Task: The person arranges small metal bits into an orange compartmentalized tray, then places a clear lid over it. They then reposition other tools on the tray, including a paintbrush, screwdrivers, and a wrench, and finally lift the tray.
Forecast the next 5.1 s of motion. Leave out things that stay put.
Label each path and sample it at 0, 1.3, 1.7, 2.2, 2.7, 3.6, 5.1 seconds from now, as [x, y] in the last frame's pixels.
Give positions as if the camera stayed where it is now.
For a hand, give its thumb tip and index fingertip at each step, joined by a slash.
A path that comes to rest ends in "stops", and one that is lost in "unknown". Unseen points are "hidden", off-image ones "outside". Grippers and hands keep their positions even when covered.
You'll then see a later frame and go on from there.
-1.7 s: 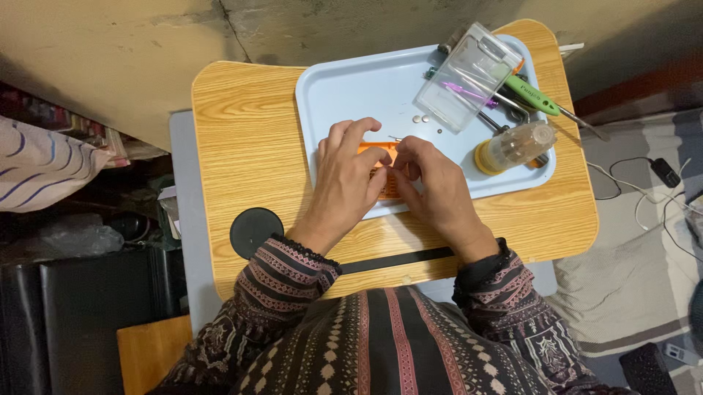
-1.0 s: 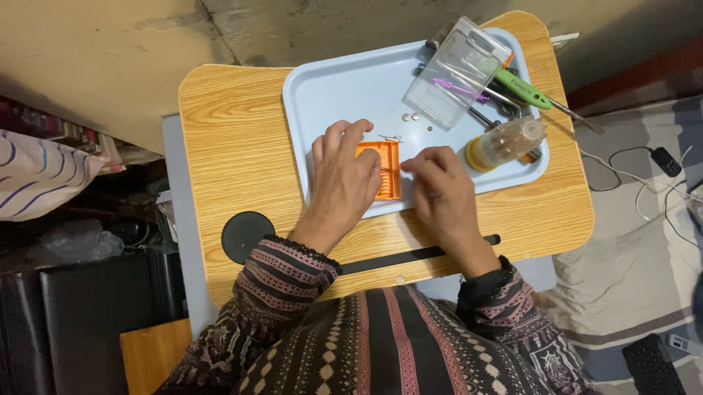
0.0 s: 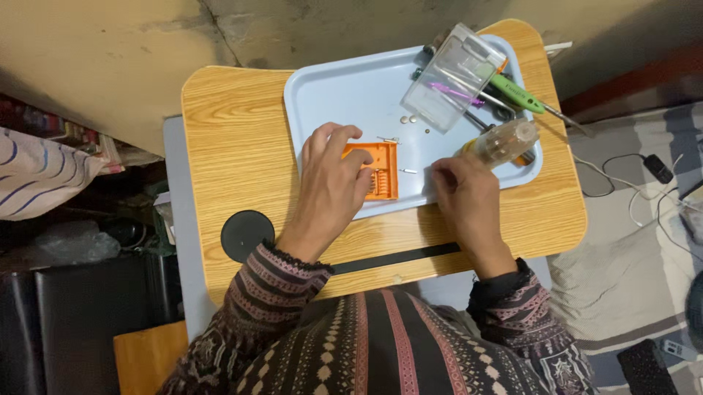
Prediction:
orange bit case: [371, 172] [371, 172] [371, 172] [371, 172] [371, 172] [356, 172] [353, 168]
small metal screwdriver bit: [408, 170] [381, 173] [381, 171] hidden hidden hidden hidden
left hand: [367, 171]/[365, 162] [375, 175]/[368, 175] [373, 174]/[369, 169] [377, 179]/[373, 170] [374, 177]/[373, 168] [332, 180]/[318, 141] [322, 184]/[321, 154]
right hand: [435, 172]/[437, 166] [387, 177]/[390, 166] [410, 176]/[405, 166] [398, 186]/[390, 169] [390, 188]/[386, 173] [402, 187]/[400, 160] [386, 127]/[389, 124]

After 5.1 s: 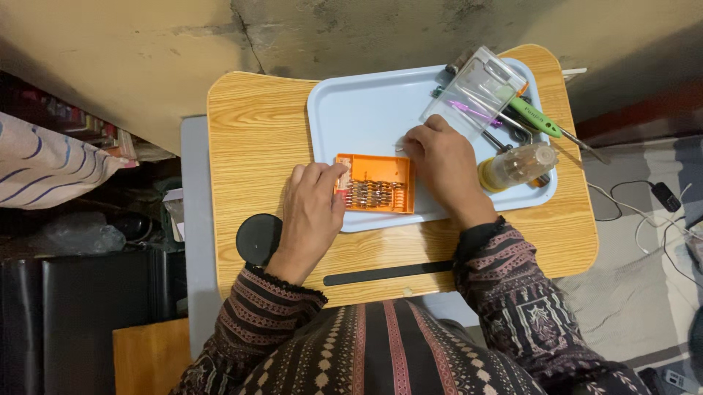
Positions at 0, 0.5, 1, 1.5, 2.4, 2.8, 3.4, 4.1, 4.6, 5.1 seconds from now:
thin metal pins: [401, 146] [391, 139] [361, 147] hidden hidden hidden hidden hidden hidden hidden
left hand: [340, 195]/[341, 165] [323, 183]/[321, 161] [319, 196]/[318, 174] [319, 199]/[318, 180] [344, 180]/[346, 171] [350, 175]/[344, 170] [325, 189]/[320, 181] [322, 198]/[317, 188] [325, 192]/[318, 184] [363, 186]/[362, 180]
right hand: [407, 144]/[410, 141] [398, 140]/[400, 139] [379, 146]/[374, 144] [348, 168]/[340, 162] [405, 158]/[406, 154] [411, 167]/[408, 160] [347, 188]/[343, 177] [343, 187]/[348, 177] [346, 186]/[351, 180] [439, 184]/[444, 166]

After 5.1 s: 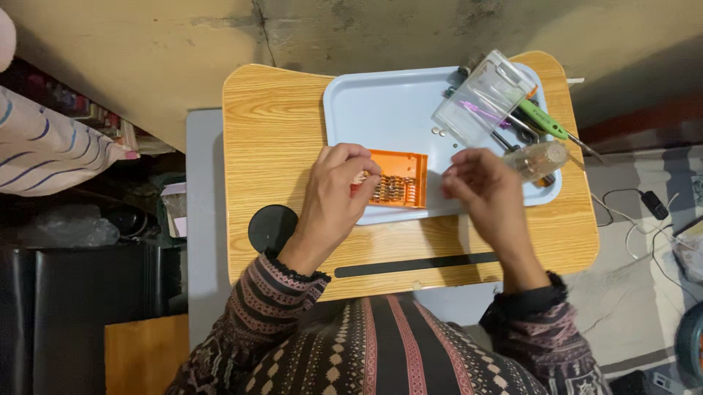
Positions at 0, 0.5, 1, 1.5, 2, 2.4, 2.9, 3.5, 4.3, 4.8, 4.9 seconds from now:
pair of small silver discs: [438, 132] [438, 132] [438, 132] [438, 132] [438, 132] [438, 132] [420, 136] [398, 142] [353, 163] stops
left hand: [375, 178]/[374, 172] [404, 190]/[405, 183] [403, 187]/[399, 180] [402, 193]/[400, 185] [400, 194]/[400, 189] [382, 192]/[381, 183] [332, 179]/[330, 173] [326, 181]/[324, 173] [323, 185]/[321, 178] [330, 189]/[328, 183] [330, 192]/[327, 184]
right hand: [447, 178]/[452, 160] [415, 195]/[415, 167] [427, 196]/[433, 161] [422, 208]/[414, 185] [414, 207]/[412, 196] [446, 157]/[434, 133] [431, 150]/[425, 141] [403, 141]/[400, 136] [380, 162]/[374, 152] [451, 146]/[452, 142] [452, 146]/[453, 147]

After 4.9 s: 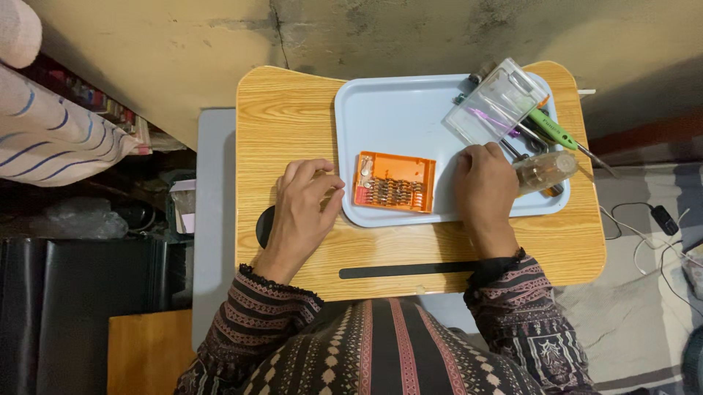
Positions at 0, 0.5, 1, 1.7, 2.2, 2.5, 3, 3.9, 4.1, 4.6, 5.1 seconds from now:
clear plastic lid: [494, 105] [494, 105] [494, 105] [494, 105] [494, 105] [494, 105] [507, 103] [351, 166] [320, 152] [320, 151] [315, 155]
purple screwdriver: [494, 122] [494, 122] [494, 122] [494, 122] [494, 122] [494, 122] [494, 122] [494, 122] [486, 120] [468, 117] [450, 113]
pair of small silver discs: [366, 168] [366, 168] [367, 166] [370, 163] [377, 147] stops
left hand: [341, 194]/[339, 187] [353, 204]/[346, 192] [359, 207]/[353, 193] [365, 204]/[358, 164] [361, 174]/[350, 151] [374, 164]/[371, 147] [470, 129]/[471, 89] [333, 194]/[340, 191] [310, 181]/[316, 179] [309, 178]/[318, 177] [303, 178]/[310, 180]
right hand: [465, 156]/[465, 157] [449, 156]/[453, 148] [367, 171]/[368, 158] [412, 205]/[432, 157] [431, 169]/[463, 143] [451, 153]/[497, 122] [458, 149]/[496, 120] [473, 140]/[479, 107] [475, 131]/[482, 104] [474, 127]/[481, 113] [450, 114]/[447, 105]

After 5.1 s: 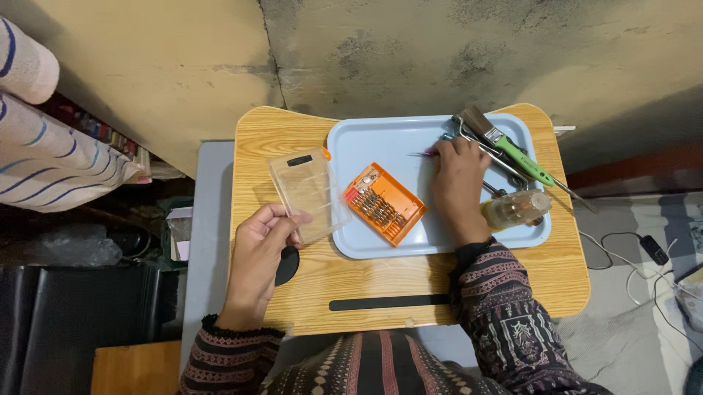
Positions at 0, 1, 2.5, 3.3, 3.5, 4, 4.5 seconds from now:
clear plastic lid: [310, 195] [302, 198] [320, 203] [351, 209] [376, 207] stops
purple screwdriver: [437, 155] [385, 191] [383, 193] [393, 203] stops
left hand: [298, 216]/[305, 216] [291, 220]/[296, 221] [307, 223]/[312, 224] [336, 230]/[340, 230] [363, 232]/[368, 233] [375, 231]/[375, 243] [379, 241]/[370, 253]
right hand: [437, 155]/[434, 147] [387, 193]/[388, 189] [396, 205]/[397, 196] [419, 204]/[421, 201] [403, 216]/[407, 197] [403, 206]/[407, 188] [405, 206]/[409, 190]

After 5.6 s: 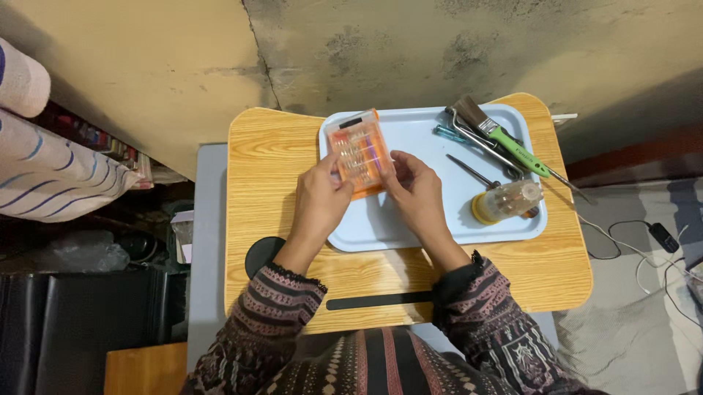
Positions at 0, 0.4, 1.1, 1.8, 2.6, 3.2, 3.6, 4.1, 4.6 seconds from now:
clear plastic lid: [358, 151] [356, 144] [359, 191] [392, 161] [372, 172] [382, 214] [373, 213] stops
left hand: [351, 180]/[339, 151] [348, 175]/[336, 149] [343, 224]/[337, 197] [372, 196]/[370, 169] [339, 189]/[339, 175] [346, 235]/[345, 242] [348, 229]/[335, 238] [351, 230]/[328, 235] [349, 233]/[329, 238]
right hand: [383, 169]/[393, 156] [377, 169]/[385, 151] [377, 224]/[387, 196] [408, 197]/[417, 171] [403, 196]/[404, 176] [407, 190]/[398, 178] [386, 210]/[397, 179] [379, 210]/[393, 179] [514, 156]/[528, 142]

